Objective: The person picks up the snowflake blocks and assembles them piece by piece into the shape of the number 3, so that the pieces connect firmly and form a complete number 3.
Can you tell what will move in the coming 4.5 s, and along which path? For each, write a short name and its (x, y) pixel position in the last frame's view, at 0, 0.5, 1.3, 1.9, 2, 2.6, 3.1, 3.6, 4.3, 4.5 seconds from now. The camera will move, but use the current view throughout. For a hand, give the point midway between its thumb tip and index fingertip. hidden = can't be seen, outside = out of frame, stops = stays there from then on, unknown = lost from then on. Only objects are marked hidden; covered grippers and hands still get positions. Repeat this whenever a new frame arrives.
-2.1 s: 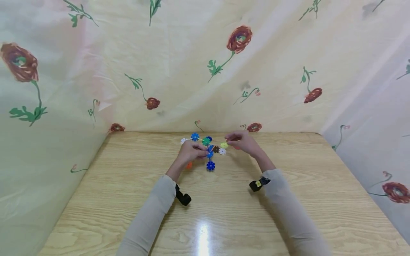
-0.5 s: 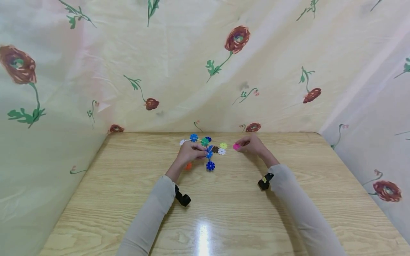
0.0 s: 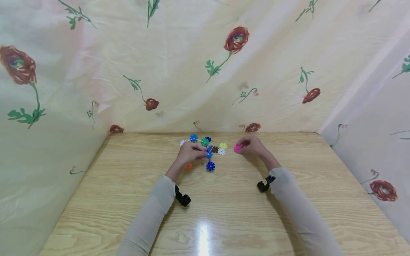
pink snowflake block: (238, 149) (231, 150) (217, 145) stops
right hand: (244, 149) (238, 148) (225, 143) (224, 143) (224, 143) (223, 144) (223, 144) (223, 143) (224, 142) (227, 141)

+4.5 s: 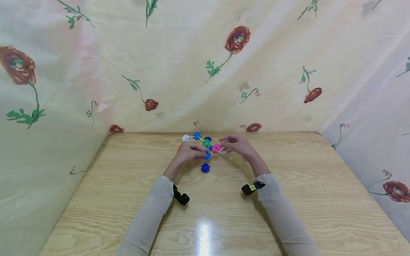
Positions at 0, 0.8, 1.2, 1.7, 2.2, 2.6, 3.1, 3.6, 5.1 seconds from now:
white snowflake block: (222, 151) (222, 151) (221, 152) (222, 152) (219, 147) (221, 142) stops
right hand: (227, 142) (228, 151) (228, 153) (229, 151) (227, 147) (228, 142) stops

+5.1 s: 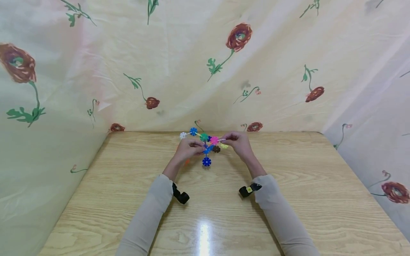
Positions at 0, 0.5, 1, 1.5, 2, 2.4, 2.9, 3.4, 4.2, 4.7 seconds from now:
multicolored snowflake block chain: (204, 137) (205, 137) (205, 137) (203, 147) (195, 158) (193, 159) (192, 158) (192, 157) stops
pink snowflake block: (214, 141) (214, 140) (215, 140) (213, 145) (206, 155) (204, 156) (202, 154) (203, 153) stops
white snowflake block: (222, 139) (221, 140) (222, 138) (219, 142) (212, 151) (209, 151) (207, 150) (206, 149) stops
yellow snowflake block: (224, 146) (224, 146) (224, 146) (224, 146) (224, 146) (224, 146) (224, 146) (224, 146) (222, 146) (216, 140)
right hand: (229, 140) (228, 140) (228, 139) (225, 143) (218, 151) (215, 150) (228, 142) (231, 144) (230, 146) (224, 139)

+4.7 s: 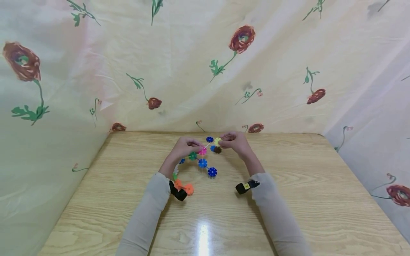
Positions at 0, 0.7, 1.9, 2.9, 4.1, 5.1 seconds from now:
yellow snowflake block: (218, 141) (214, 141) (213, 145) (211, 142) (211, 143) (209, 145)
right hand: (226, 140) (222, 140) (219, 140) (218, 138) (218, 138) (216, 140)

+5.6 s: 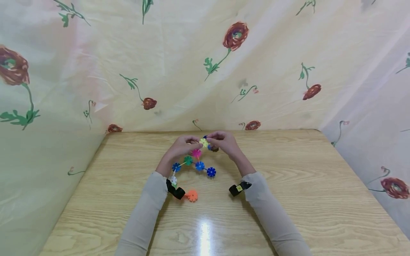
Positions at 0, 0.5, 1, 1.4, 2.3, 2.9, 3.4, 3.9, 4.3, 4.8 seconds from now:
brown snowflake block: (215, 149) (215, 149) (215, 148) (216, 148) (211, 138) (211, 137) (210, 138) (209, 141) stops
right hand: (214, 139) (222, 145) (221, 149) (222, 149) (217, 140) (217, 138) (216, 138) (214, 141) stops

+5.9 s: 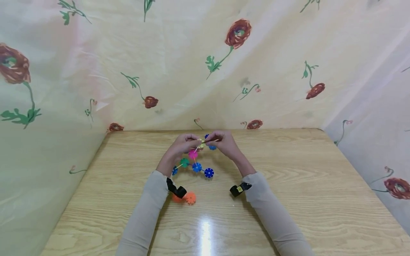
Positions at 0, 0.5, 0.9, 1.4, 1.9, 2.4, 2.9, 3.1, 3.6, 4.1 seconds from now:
multicolored snowflake block chain: (185, 163) (184, 162) (189, 162) (192, 165) stops
light blue snowflake block: (212, 147) (212, 147) (212, 147) (212, 147) (214, 147) (213, 149) (215, 150) (215, 146) (214, 137) (213, 137)
right hand: (212, 142) (219, 140) (221, 147) (219, 148) (220, 148) (221, 149) (222, 148) (222, 145) (222, 136) (220, 135)

